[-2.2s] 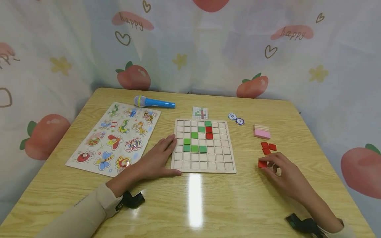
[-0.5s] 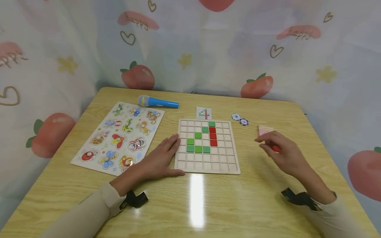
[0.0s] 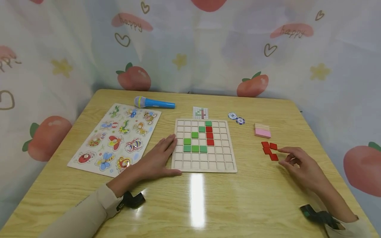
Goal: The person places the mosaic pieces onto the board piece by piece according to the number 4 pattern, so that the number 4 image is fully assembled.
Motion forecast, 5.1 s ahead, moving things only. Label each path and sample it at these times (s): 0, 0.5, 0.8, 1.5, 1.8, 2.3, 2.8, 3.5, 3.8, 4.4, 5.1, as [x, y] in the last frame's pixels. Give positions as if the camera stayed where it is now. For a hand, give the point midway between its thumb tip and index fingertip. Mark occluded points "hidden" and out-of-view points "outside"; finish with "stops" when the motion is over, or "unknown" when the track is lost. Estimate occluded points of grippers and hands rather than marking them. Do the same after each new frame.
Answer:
red square mosaic tile: [274, 157] [274, 157] [272, 159] [255, 155] [221, 151] [211, 149] stops
red square mosaic tile: [273, 146] [273, 146] [273, 146] [273, 146] [273, 146] [273, 146] [273, 146] [273, 146] [273, 145] [246, 144] [210, 156]
right hand: [282, 159] [278, 161] [278, 162] [259, 160] [225, 156] [213, 155] [249, 143] [280, 148] [279, 148] [252, 149] [214, 162]

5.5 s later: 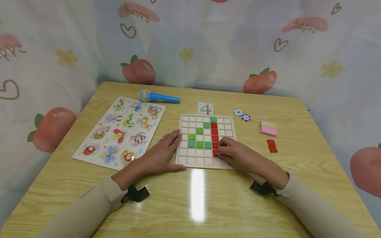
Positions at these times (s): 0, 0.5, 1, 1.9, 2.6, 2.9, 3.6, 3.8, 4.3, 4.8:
red square mosaic tile: [273, 149] [273, 149] [273, 150] [271, 153] [218, 162] stops
red square mosaic tile: [271, 143] [271, 143] [271, 143] [271, 143] [271, 143] [271, 143] [271, 143] [271, 143] [279, 147] [242, 147]
right hand: [220, 160] [267, 148] [276, 153] [273, 155] [222, 169] [220, 169] [277, 138] [284, 142] [277, 148] [242, 150]

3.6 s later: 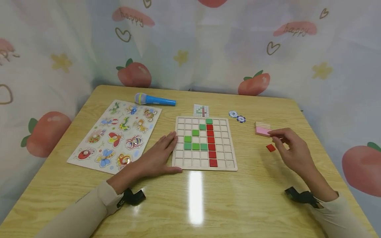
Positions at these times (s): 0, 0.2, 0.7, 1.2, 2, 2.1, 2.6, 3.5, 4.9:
red square mosaic tile: [271, 148] [271, 148] [272, 147] [236, 148] [219, 148] stops
right hand: [271, 138] [278, 142] [272, 148] [238, 151] [221, 153] [221, 152] [230, 141] [220, 145] [216, 142]

